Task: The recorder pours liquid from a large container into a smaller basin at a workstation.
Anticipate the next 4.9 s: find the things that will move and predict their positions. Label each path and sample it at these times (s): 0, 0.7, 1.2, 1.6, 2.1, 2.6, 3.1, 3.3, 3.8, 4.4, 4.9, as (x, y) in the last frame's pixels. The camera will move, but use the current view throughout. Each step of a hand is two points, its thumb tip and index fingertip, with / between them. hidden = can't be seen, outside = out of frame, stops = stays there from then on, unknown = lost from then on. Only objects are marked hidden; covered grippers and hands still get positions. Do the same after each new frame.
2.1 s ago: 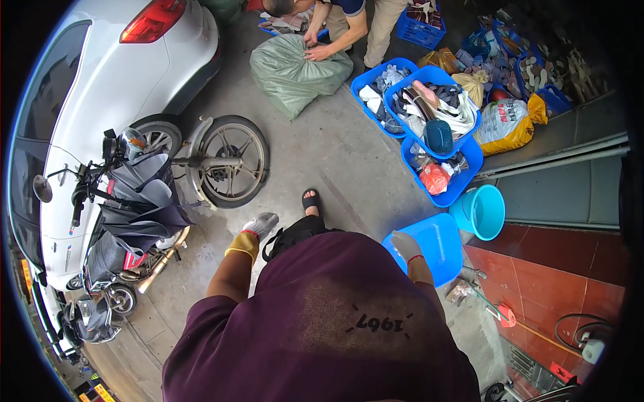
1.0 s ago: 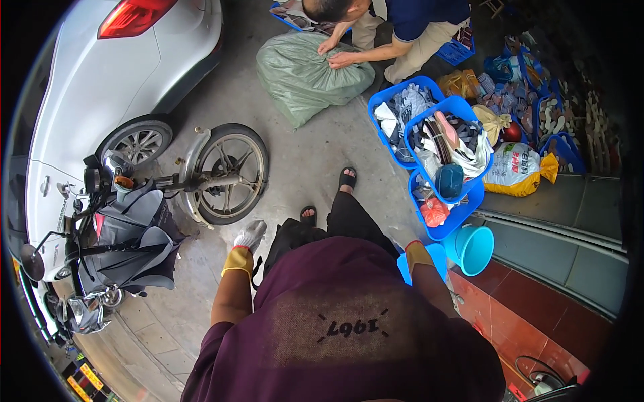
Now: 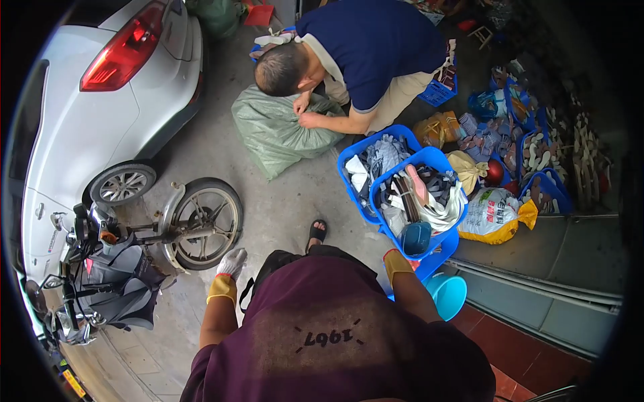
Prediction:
left hand: (244, 251)/(246, 253) (256, 234)/(258, 241) (243, 245)/(244, 251) (245, 245)/(246, 248) (246, 245)/(247, 248) (258, 238)/(258, 242) (251, 263)/(253, 262) (250, 277)/(252, 277) (259, 322)/(263, 321) (332, 341)/(335, 340) (353, 362)/(358, 359)
right hand: (364, 241)/(364, 237) (370, 247)/(373, 245) (362, 243)/(364, 239) (363, 246)/(363, 243) (363, 243)/(363, 240) (372, 239)/(372, 239) (364, 245)/(364, 239) (373, 258)/(375, 252) (374, 239)/(372, 231) (389, 236)/(386, 232) (356, 265)/(349, 260)

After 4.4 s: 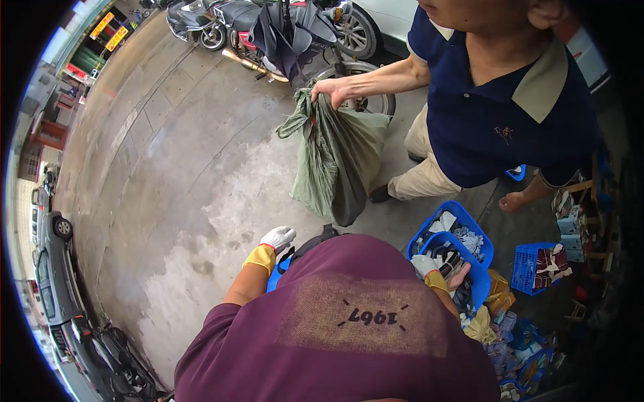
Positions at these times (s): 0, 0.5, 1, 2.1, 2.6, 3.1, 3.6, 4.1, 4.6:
green woven sack: (337, 161) (337, 161) (337, 161) (337, 161) (337, 161) (337, 161) (337, 161) (337, 161) (266, 124)
left hand: (294, 232)/(292, 238) (270, 264)/(272, 271) (276, 263)/(278, 269) (274, 244)/(275, 246) (267, 236)/(270, 247) (252, 221)/(260, 228) (294, 227)/(306, 232) (260, 128)/(274, 141) (278, 111)/(294, 112)
right hand: (409, 261)/(409, 259) (382, 231)/(381, 226) (394, 243)/(394, 239) (393, 245)/(392, 241) (389, 205)/(388, 203) (318, 136)/(318, 136) (297, 131)/(295, 134) (351, 95)/(352, 97) (361, 122)/(362, 123)

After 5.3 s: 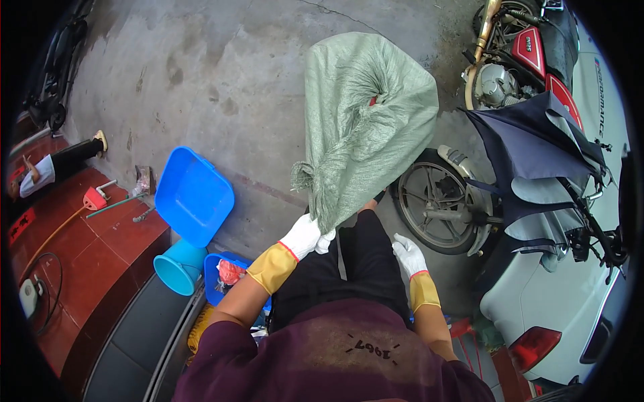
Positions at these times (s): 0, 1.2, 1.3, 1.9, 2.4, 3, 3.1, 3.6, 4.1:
green woven sack: (364, 119) (294, 93) (286, 95) (298, 118) (308, 140) (307, 132) (306, 129) (297, 117) (271, 135)
left hand: (331, 215)/(329, 228) (226, 179)/(238, 174) (231, 181)/(241, 177) (307, 190)/(294, 188) (310, 192)/(309, 192) (323, 195)/(323, 202) (326, 197)/(327, 205) (322, 196)/(342, 204) (295, 232)/(309, 229)
right hand: (394, 245)/(395, 236) (243, 147)/(260, 153) (234, 153)/(251, 155) (366, 161)/(367, 163) (354, 172)/(354, 173) (317, 182)/(310, 189) (320, 181)/(316, 189) (327, 209)/(346, 210) (305, 265)/(309, 260)

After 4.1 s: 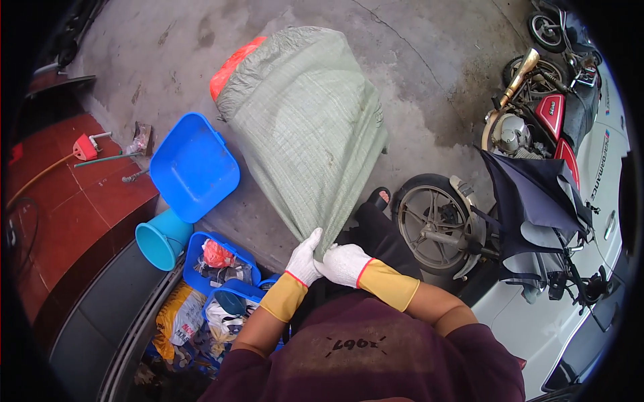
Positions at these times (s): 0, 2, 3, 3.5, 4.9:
green woven sack: (307, 126) (274, 161) (411, 174) (377, 169) (419, 159)
left hand: (316, 229)/(328, 229) (248, 238)/(280, 240) (531, 278)/(525, 251) (446, 197)/(451, 186) (452, 217)/(450, 201)
right hand: (322, 264)/(325, 259) (362, 144)/(349, 137) (549, 97)/(516, 89) (488, 151)/(469, 154) (475, 161)/(460, 159)

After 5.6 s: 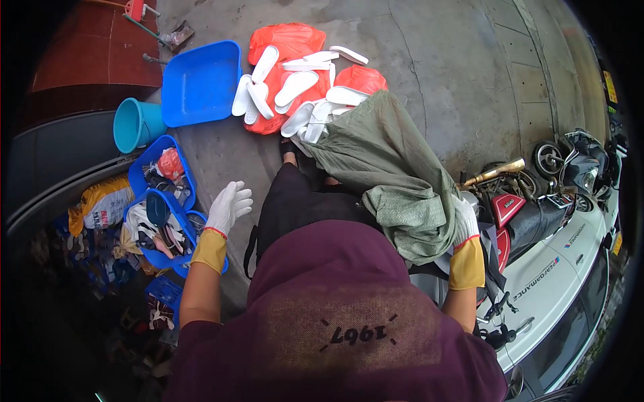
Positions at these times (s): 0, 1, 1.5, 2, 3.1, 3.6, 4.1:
green woven sack: (392, 171) (409, 197) (399, 208) (378, 236) (497, 253) (522, 221) (420, 178)
left hand: (231, 183)/(242, 184) (219, 211)/(231, 209) unknown
right hand: (449, 193)/(441, 185) (476, 215)/(475, 201) (460, 231)/(462, 218) (427, 238)/(430, 224) (573, 305)/(575, 293) unknown

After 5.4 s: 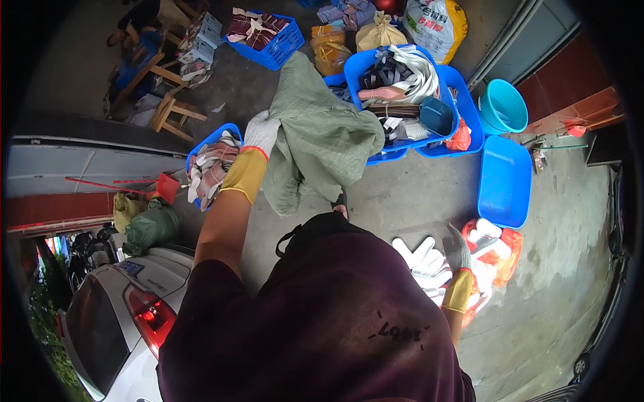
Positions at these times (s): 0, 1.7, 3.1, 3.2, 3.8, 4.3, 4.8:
green woven sack: (317, 136) (371, 49) (276, 10) (276, 10) hidden hidden hidden
small dark teal basin: (437, 116) (445, 128) (192, 81) (191, 80) (183, 38) (180, 17) (172, 14)
left hand: (277, 119)/(281, 116) (362, 9)/(363, 8) (187, 99)/(192, 106) (187, 98)/(191, 105) (180, 51)/(186, 56) (173, 23)/(177, 27) (172, 3)/(179, 6)
right hand: (444, 256)/(447, 241) (438, 142)/(432, 140) (212, 73)/(222, 78) (212, 69)/(221, 76) (232, 10)/(231, 16) (185, 11)/(187, 14) (175, 11)/(175, 13)

